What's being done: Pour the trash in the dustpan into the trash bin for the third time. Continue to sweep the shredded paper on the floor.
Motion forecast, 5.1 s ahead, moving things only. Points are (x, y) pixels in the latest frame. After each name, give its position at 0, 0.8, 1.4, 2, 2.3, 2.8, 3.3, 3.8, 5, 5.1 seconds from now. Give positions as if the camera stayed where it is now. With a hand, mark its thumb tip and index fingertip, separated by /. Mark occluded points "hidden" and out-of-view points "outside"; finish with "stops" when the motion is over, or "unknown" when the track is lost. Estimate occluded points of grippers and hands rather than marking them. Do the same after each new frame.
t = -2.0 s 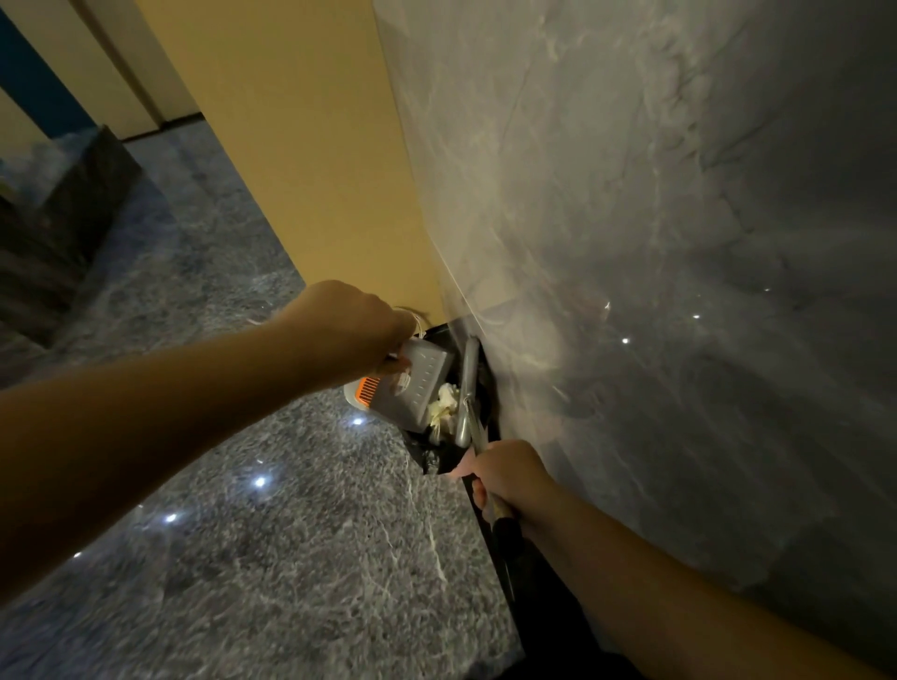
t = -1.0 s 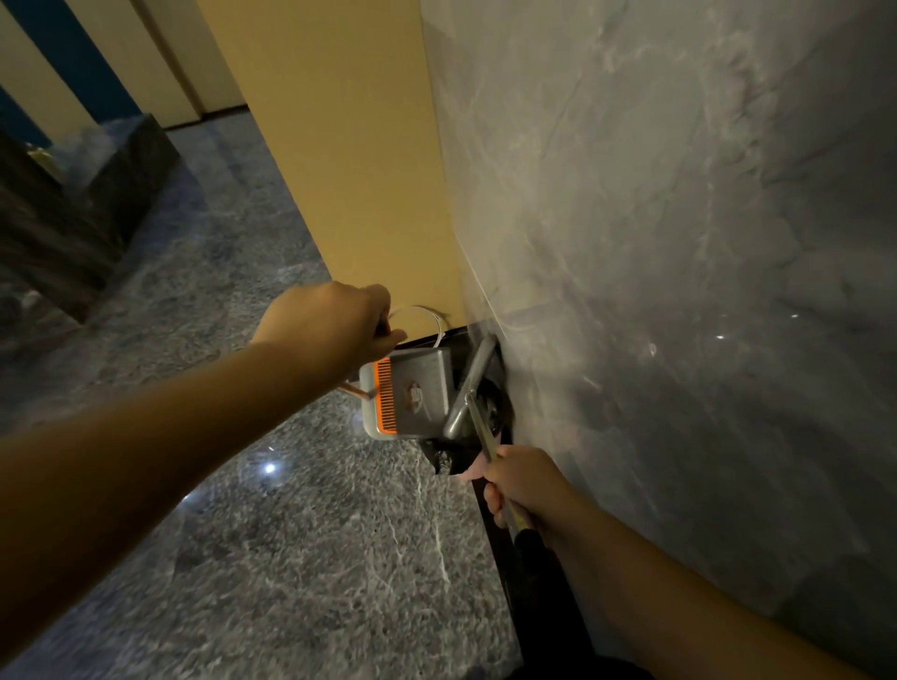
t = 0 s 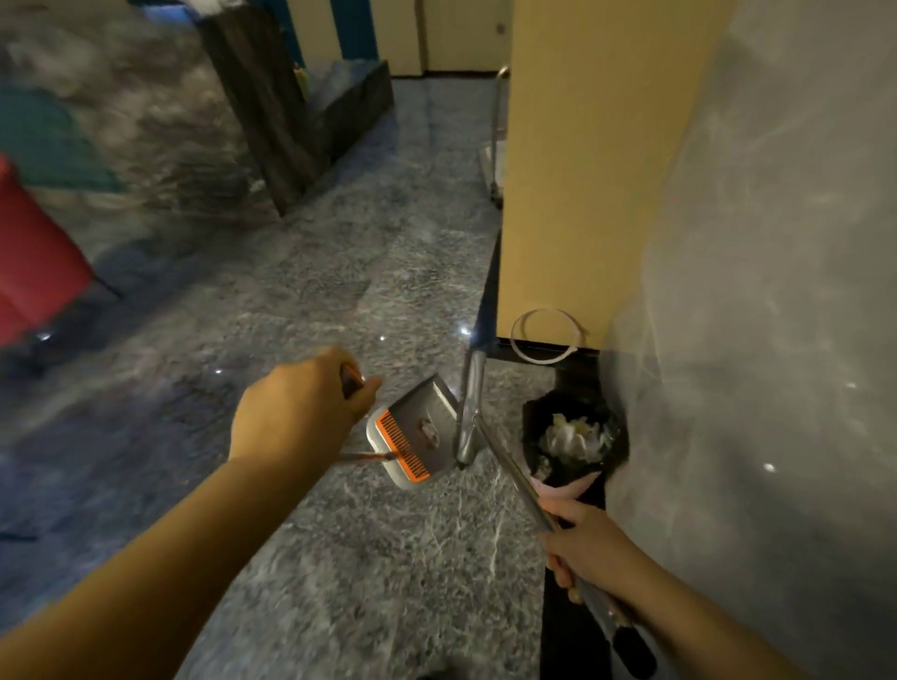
gray dustpan with orange comb: (419, 432) (80, 549) outside outside outside hidden hidden hidden hidden hidden
gray broom with metal handle: (510, 470) (190, 532) outside outside outside outside outside hidden hidden hidden
left hand: (376, 372)/(348, 385) outside outside outside outside unknown
right hand: (541, 537)/(524, 520) (237, 567)/(215, 566) (31, 574)/(12, 574) outside outside outside outside unknown

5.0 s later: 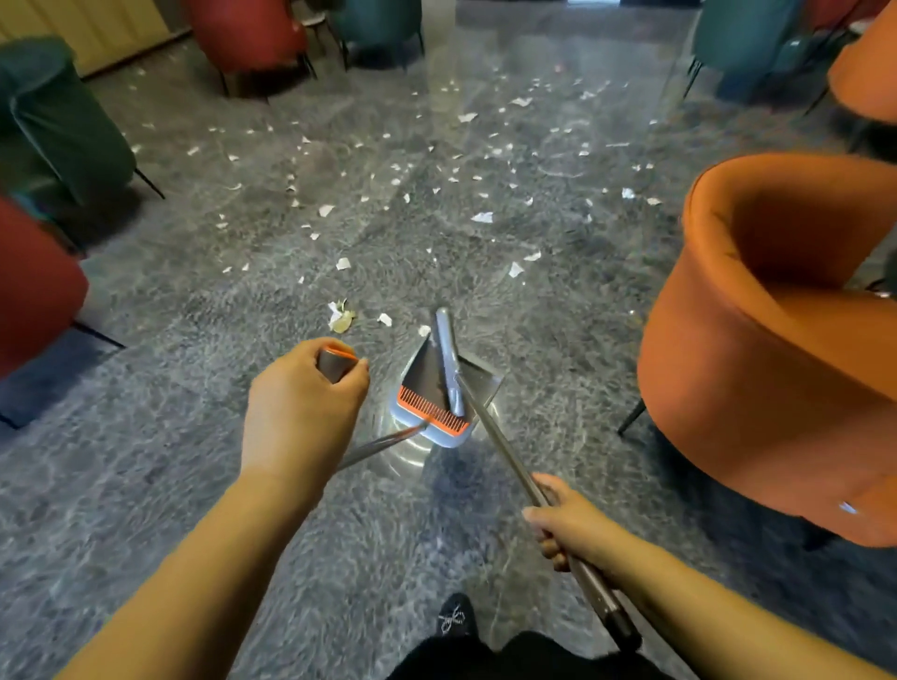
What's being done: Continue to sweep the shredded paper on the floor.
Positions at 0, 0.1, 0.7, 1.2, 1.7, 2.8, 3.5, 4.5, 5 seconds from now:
gray dustpan with orange comb: (444, 391) (439, 336) (466, 178) (463, 111) (479, 50) outside outside outside outside
gray broom with metal handle: (500, 442) (494, 400) (505, 255) (497, 178) (506, 118) outside outside outside outside
left hand: (361, 358)/(353, 373) (369, 308)/(362, 320) (424, 157)/(419, 161) (433, 96)/(429, 93) (458, 41)/(454, 35) outside outside outside outside
right hand: (526, 514)/(517, 489) (520, 464)/(509, 437) (522, 281)/(513, 282) (512, 195)/(503, 197) (513, 136)/(507, 131) (518, 8)/(516, 10) outside outside outside

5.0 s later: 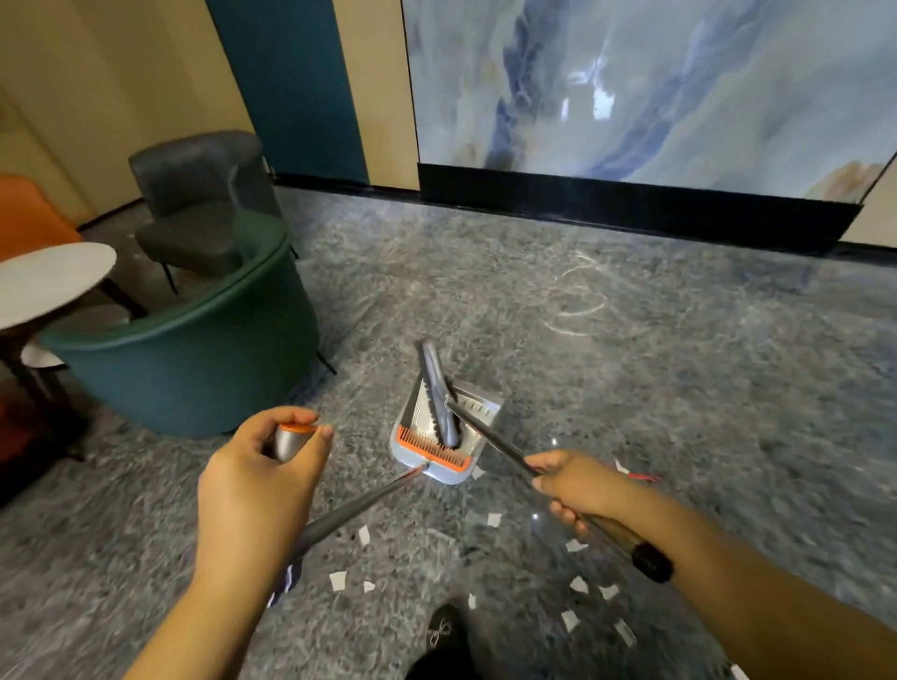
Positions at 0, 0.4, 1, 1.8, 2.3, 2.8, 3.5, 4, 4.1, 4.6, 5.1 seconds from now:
gray dustpan with orange comb: (444, 430) (422, 268) (418, 164) (359, 105) (344, 85) (313, 74) (273, 73) (233, 74) (222, 76) (184, 89) (161, 103)
gray broom with metal handle: (493, 440) (461, 312) (441, 206) (380, 144) (360, 118) (326, 103) (286, 100) (244, 101) (234, 103) (201, 109) (176, 117)
left hand: (326, 427)/(317, 427) (363, 259)/(358, 253) (377, 157)/(373, 154) (333, 102)/(330, 99) (321, 83)/(319, 80) (293, 73)/(291, 70) (255, 72)/(253, 70) (217, 73)/(215, 72) (208, 76)/(205, 74) (169, 86)/(166, 86) (147, 101)/(144, 101)
right hand: (535, 480)/(526, 458) (489, 329)/(483, 326) (461, 212)/(455, 214) (394, 145)/(392, 149) (371, 119)/(369, 124) (338, 104)/(335, 108) (296, 99)/(294, 103) (257, 100)/(254, 104) (247, 102)/(244, 106) (211, 106)/(209, 111) (185, 113)/(184, 118)

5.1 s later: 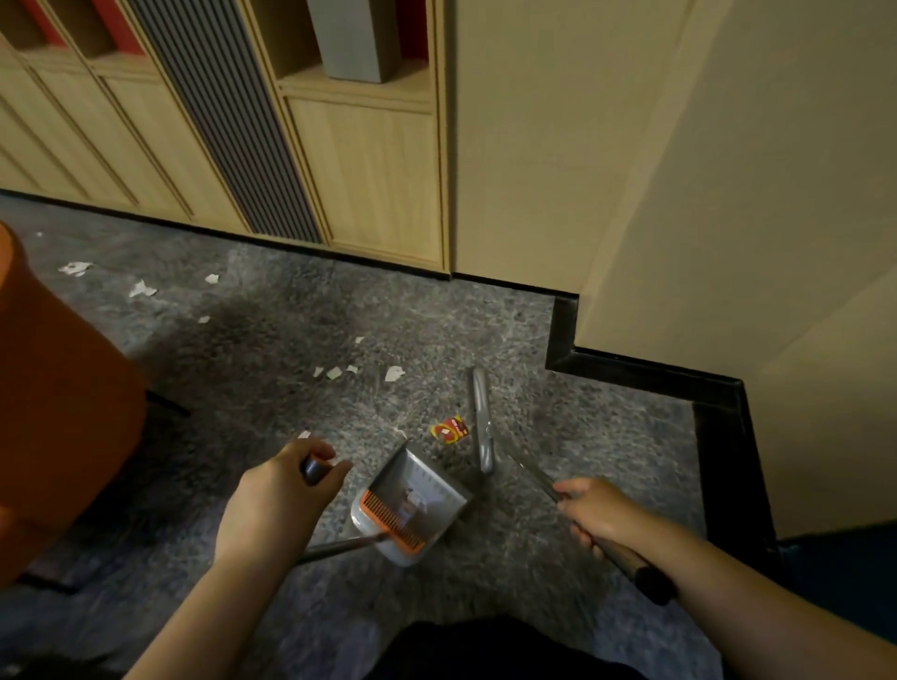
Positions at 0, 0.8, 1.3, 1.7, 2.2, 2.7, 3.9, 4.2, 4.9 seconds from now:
gray dustpan with orange comb: (409, 505) (407, 351) (419, 318) (418, 315) (406, 324) (334, 339) (173, 360) (200, 329) (224, 278)
gray broom with metal handle: (528, 467) (511, 345) (501, 342) (486, 352) (442, 363) (403, 335) (263, 371) (291, 326) (346, 255)
red and yellow wrapper: (448, 430) (448, 430) (448, 430) (450, 431) (410, 441) (330, 444) (264, 485) (275, 449) (267, 432)
small white paper scrap: (480, 408) (480, 408) (480, 408) (457, 398) (413, 379) (329, 342) hidden hidden hidden
left hand: (347, 463)/(333, 454) (383, 322)/(374, 325) (383, 291)/(374, 295) (383, 298)/(374, 302) (367, 317)/(358, 319) (260, 355)/(252, 356) (124, 334)/(112, 344) (144, 307)/(136, 313) (173, 246)/(165, 250)
right hand: (560, 507)/(554, 485) (535, 365)/(530, 360) (520, 355)/(516, 358) (502, 361)/(499, 366) (474, 368)/(467, 376) (436, 343)/(424, 338) (292, 370)/(290, 370) (316, 329)/(317, 328) (361, 260)/(360, 263)

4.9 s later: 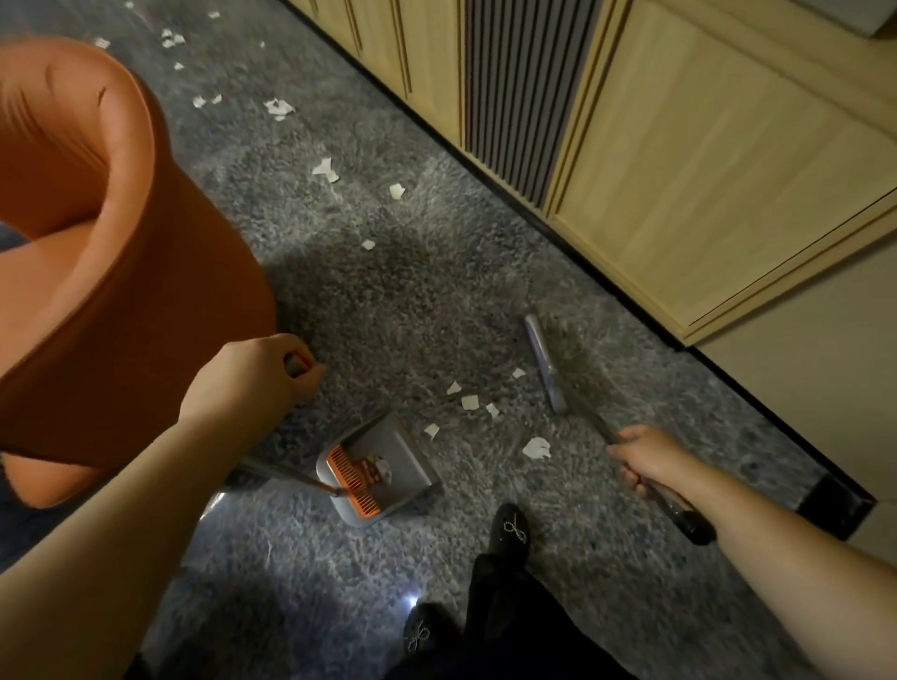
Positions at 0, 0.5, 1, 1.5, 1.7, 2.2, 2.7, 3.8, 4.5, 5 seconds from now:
gray dustpan with orange comb: (376, 470) (405, 404) (360, 425) (311, 462) (326, 452) (371, 438) (366, 438) (324, 450) (314, 458) (287, 432)
gray broom with metal handle: (589, 416) (561, 389) (440, 451) (449, 479) (493, 473) (557, 489) (443, 478) (455, 445) (435, 453) (439, 433)
red and yellow wrapper: (367, 471) (405, 392) (348, 414) (282, 463) (295, 454) (357, 438) (352, 434) (300, 448) (286, 458) (240, 437)
large white paper scrap: (537, 449) (537, 449) (537, 449) (537, 449) (537, 449) (537, 449) (396, 431) (372, 463) (371, 464) hidden
small white paper scrap: (432, 430) (432, 430) (406, 443) (328, 484) (334, 480) (377, 465) hidden hidden hidden hidden
square white paper scrap: (469, 402) (469, 402) (431, 415) (317, 454) (330, 448) (374, 436) hidden hidden hidden hidden
small white paper scrap: (492, 409) (492, 409) (428, 427) (418, 434) (418, 434) (418, 434) (430, 434) (410, 431) (351, 451) hidden
left hand: (321, 364)/(307, 366) (391, 312)/(375, 315) (348, 330)/(331, 333) (285, 381)/(271, 380) (301, 386)/(285, 384) (346, 352)/(331, 349) (336, 358)/(324, 356) (262, 388)/(252, 388) (265, 383)/(253, 384) (205, 368)/(197, 364)
right hand: (612, 453)/(607, 454) (585, 417)/(586, 424) (470, 482)/(473, 472) (465, 527)/(468, 516) (505, 535)/(506, 529) (562, 532)/(562, 541) (454, 525)/(465, 514) (466, 507)/(465, 487) (454, 511)/(464, 490) (456, 485)/(461, 468)

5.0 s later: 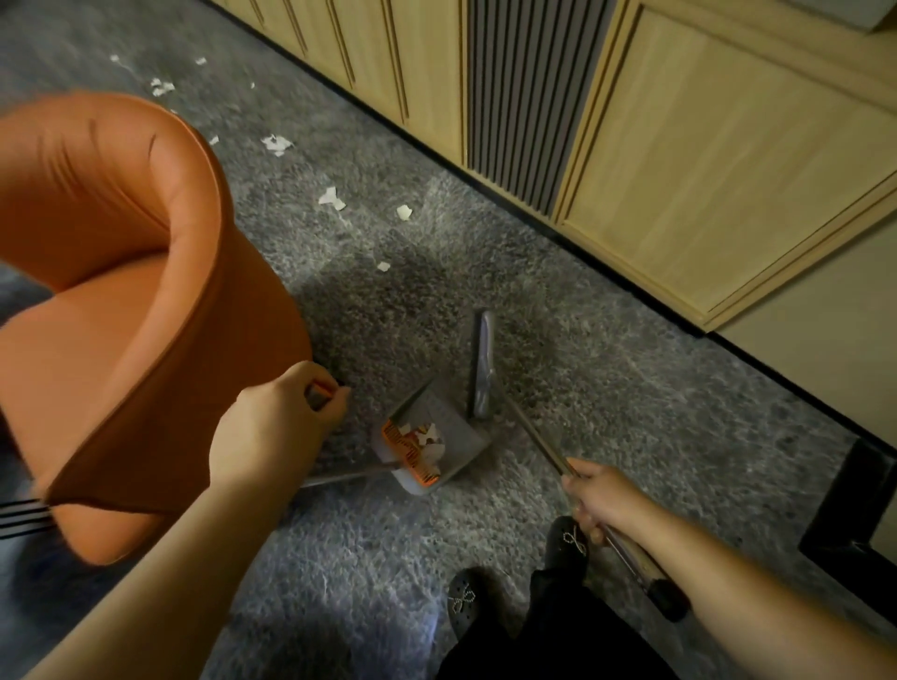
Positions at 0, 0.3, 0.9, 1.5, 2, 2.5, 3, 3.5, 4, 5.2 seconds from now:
gray dustpan with orange comb: (429, 439) (434, 316) (390, 124) (322, 89) (322, 55) (315, 60) (308, 78) (302, 77) (266, 7) outside
gray broom with metal handle: (533, 432) (517, 333) (477, 153) (432, 90) (413, 72) (392, 107) (370, 132) (372, 95) (335, 47) (253, 10)
red and yellow wrapper: (411, 443) (418, 321) (381, 127) (312, 91) (313, 56) (307, 62) (300, 79) (292, 81) hidden hidden
white paper scrap: (405, 212) (405, 212) (405, 212) (405, 212) (405, 212) (387, 187) (358, 146) (304, 71) (266, 3) outside
small white paper scrap: (384, 266) (384, 266) (384, 266) (384, 266) (384, 266) (384, 266) (361, 206) (311, 75) (272, 7) hidden
angular white paper scrap: (331, 198) (331, 198) (331, 198) (331, 198) (331, 198) (331, 198) (331, 198) (331, 198) (331, 198) outside
left hand: (346, 385)/(334, 383) (347, 274)/(333, 281) (309, 81)/(302, 85) (283, 55)/(275, 61) (286, 31)/(278, 36) (276, 48)/(270, 55) (274, 64)/(264, 70) (241, 62)/(233, 72) outside outside
right hand: (563, 479)/(558, 464) (553, 378)/(551, 365) (511, 172)/(510, 171) (458, 96)/(461, 101) (437, 70)/(438, 76) (417, 96)/(418, 106) (406, 114)/(403, 127) (399, 88)/(399, 96) (361, 43)/(361, 50) (277, 1)/(274, 14)

